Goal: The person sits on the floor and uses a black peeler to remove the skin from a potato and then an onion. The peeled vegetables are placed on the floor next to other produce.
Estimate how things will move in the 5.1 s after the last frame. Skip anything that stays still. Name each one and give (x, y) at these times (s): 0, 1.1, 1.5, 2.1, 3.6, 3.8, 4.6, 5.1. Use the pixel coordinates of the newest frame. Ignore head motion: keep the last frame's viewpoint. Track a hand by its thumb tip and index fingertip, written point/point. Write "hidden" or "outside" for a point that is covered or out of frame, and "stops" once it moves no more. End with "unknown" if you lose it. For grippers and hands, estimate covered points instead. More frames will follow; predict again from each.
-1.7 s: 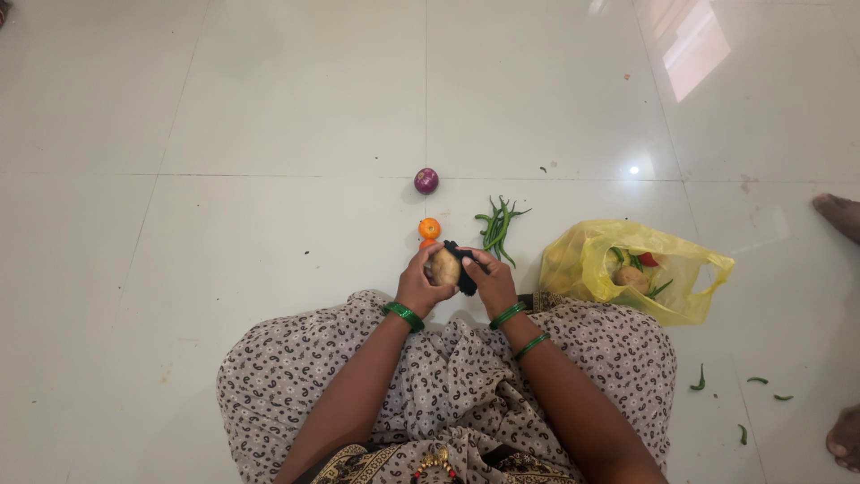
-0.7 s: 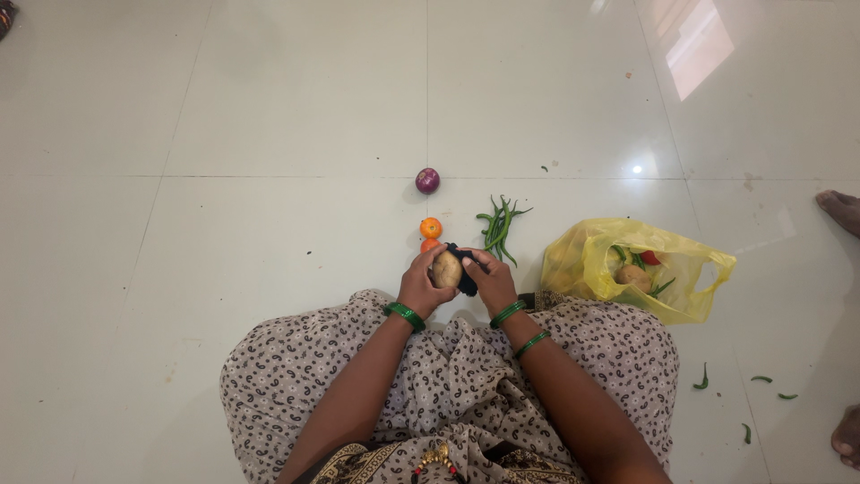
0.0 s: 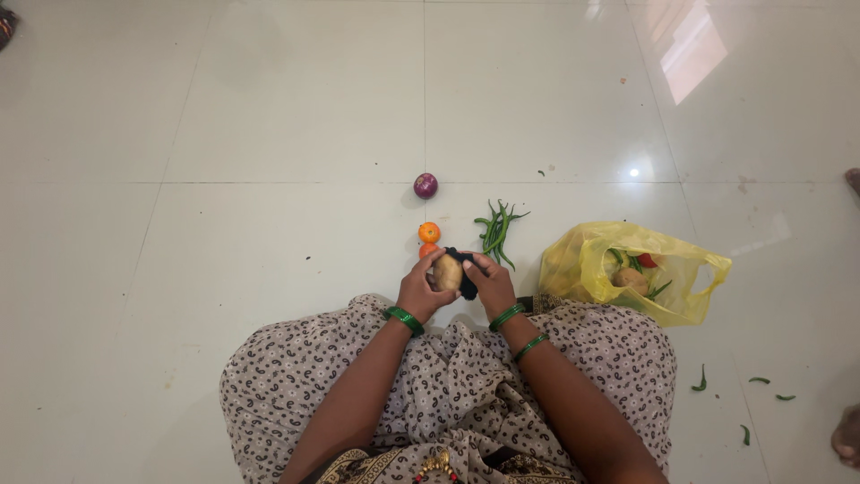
brown potato: (447, 273) (436, 261) (433, 257) (449, 267) (417, 259) (422, 262) (473, 186) (498, 166)
black peeler: (465, 273) (456, 264) (455, 266) (471, 263) (478, 272) (449, 287) (479, 224) (501, 204)
left hand: (457, 297)/(442, 251) (447, 276)/(434, 244) (442, 274)/(428, 238) (445, 274)/(439, 256) (408, 245)/(408, 256) (417, 252)/(416, 250) (435, 253)/(432, 245) (437, 249)/(434, 245)
right hand: (466, 263)/(459, 255) (460, 268)/(456, 251) (459, 271)/(455, 256) (471, 261)/(464, 251) (483, 263)/(475, 242) (445, 280)/(458, 247) (469, 209)/(490, 173) (503, 189)/(508, 155)

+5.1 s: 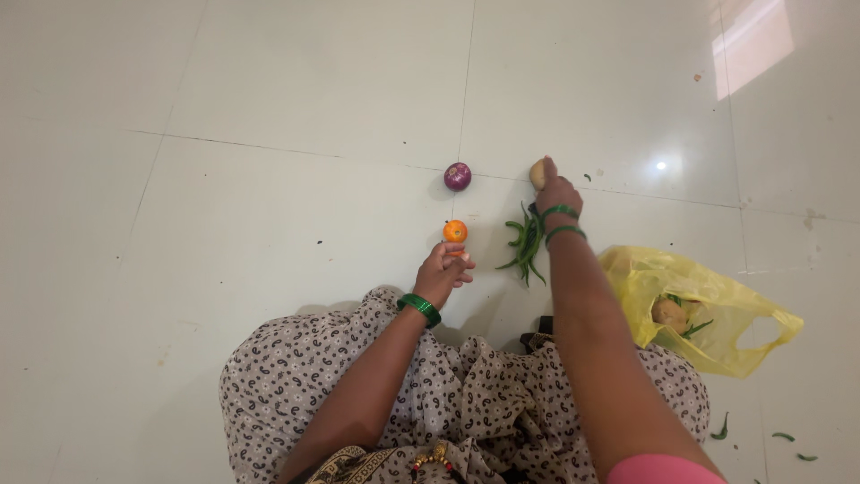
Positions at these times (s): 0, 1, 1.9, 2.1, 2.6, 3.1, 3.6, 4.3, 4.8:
black peeler: (533, 210) hidden hidden (572, 258) (654, 290) (655, 301) (629, 290) (613, 285) (606, 283)
bunch of green chilies: (525, 245) (528, 236) (525, 260) stops
yellow plastic bag: (691, 308) (691, 308) (691, 308) (691, 308) (665, 289) (663, 285) (644, 278) (637, 287) (635, 287)
left hand: (465, 255)/(461, 248) (464, 269)/(459, 258) (458, 275)/(454, 266) (459, 277)/(454, 267) (461, 278)/(454, 270) (462, 281)/(454, 273) (461, 300)/(450, 289) stops
right hand: (537, 194)/(548, 159) (509, 242)/(540, 235) (519, 246)/(553, 245) (580, 238)/(586, 238) (664, 267)/(739, 251) (677, 281)/(694, 289) (638, 271)/(647, 258) (623, 251)/(626, 253) (604, 259)/(616, 254)

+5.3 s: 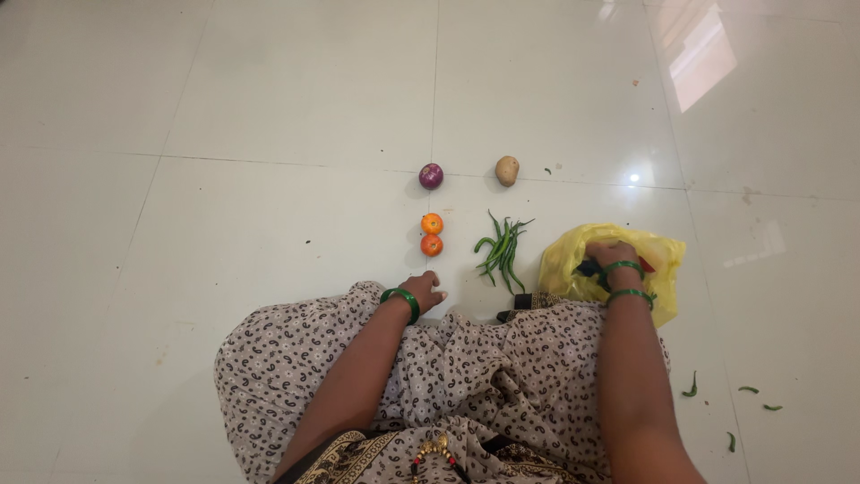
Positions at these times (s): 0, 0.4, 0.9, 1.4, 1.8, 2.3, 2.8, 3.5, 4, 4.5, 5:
black peeler: (590, 268) (591, 283) (501, 269) (449, 271) (446, 266) (458, 259) (459, 265) (464, 265) (452, 267) (458, 266) (463, 270)
red onion: hidden (598, 246) (431, 269) (437, 270) (442, 270) (448, 271) stops
left hand: (444, 296)/(434, 285) (455, 261)/(447, 257) (438, 261)/(431, 252) (465, 292)/(453, 271) (459, 284)/(443, 256) (468, 289)/(449, 256) (464, 284)/(444, 254) (460, 297)/(447, 257) (461, 288)/(445, 264) (458, 293)/(443, 254) (460, 295)/(446, 248)
right hand: (588, 248)/(598, 255) (587, 242)/(584, 243) (510, 249)/(499, 247) (466, 277)/(459, 271) (448, 285)/(445, 266) (464, 266)/(459, 262) (457, 272)/(459, 256) (463, 270)/(463, 259) (452, 279)/(452, 261) (455, 274)/(456, 257) (468, 265)/(463, 256)

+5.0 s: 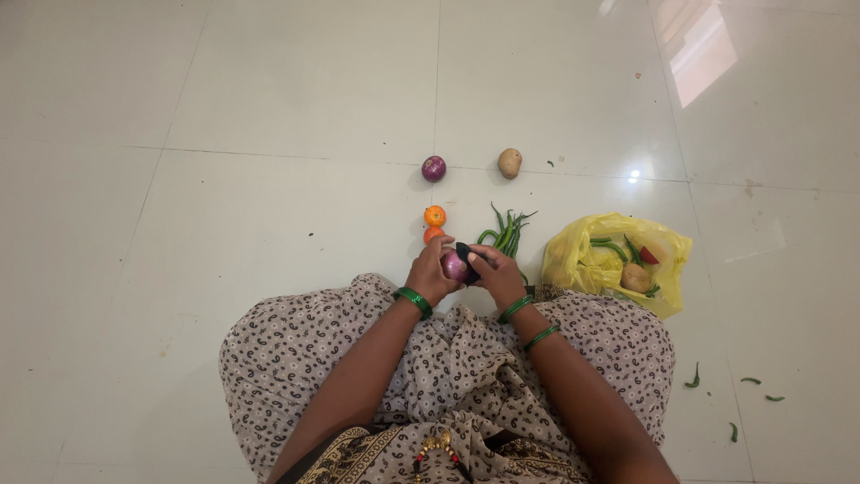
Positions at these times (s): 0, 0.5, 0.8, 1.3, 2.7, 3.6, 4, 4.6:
black peeler: (468, 262) (455, 257) (474, 272) (451, 262) (475, 263) (479, 268) (490, 255) (479, 259)
left hand: (465, 287)/(451, 240) (465, 276)/(449, 239) (467, 299)/(453, 256) (459, 280)/(448, 252) (463, 279)/(456, 251) (460, 268)/(453, 254) (479, 267)/(472, 244) (473, 272)/(465, 249)
right hand: (472, 257)/(467, 248) (460, 270)/(456, 253) (476, 260)/(472, 260) (452, 279)/(448, 265) (472, 276)/(476, 243) (469, 278)/(477, 254) (486, 266)/(490, 243) (477, 268)/(479, 247)

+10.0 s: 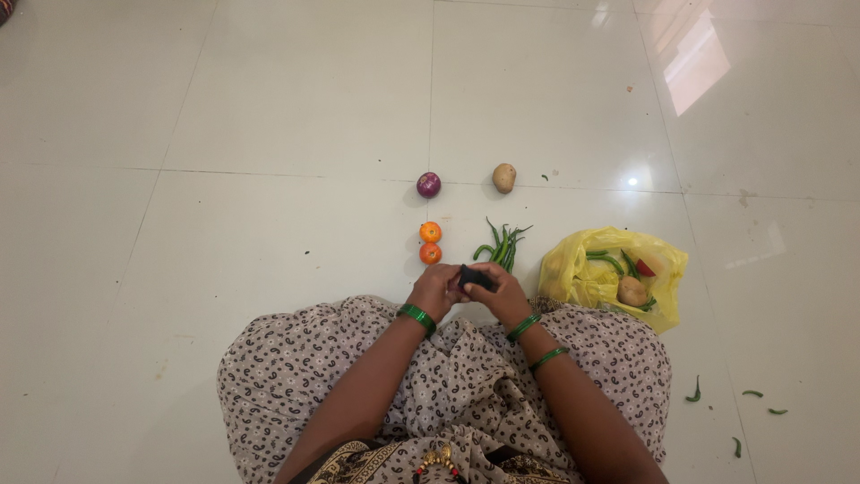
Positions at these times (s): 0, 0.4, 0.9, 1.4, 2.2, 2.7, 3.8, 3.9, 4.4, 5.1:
left hand: (465, 299)/(462, 272) (471, 285)/(461, 265) (474, 284)/(461, 259) (472, 295)/(464, 267) (471, 280)/(462, 261) (473, 281)/(464, 265) (470, 287)/(459, 267) stops
right hand: (468, 287)/(468, 272) (480, 275)/(480, 261) (484, 274)/(481, 261) (479, 277)/(477, 266) (484, 275)/(482, 260) (485, 273)/(481, 265) (476, 281)/(480, 264) stops

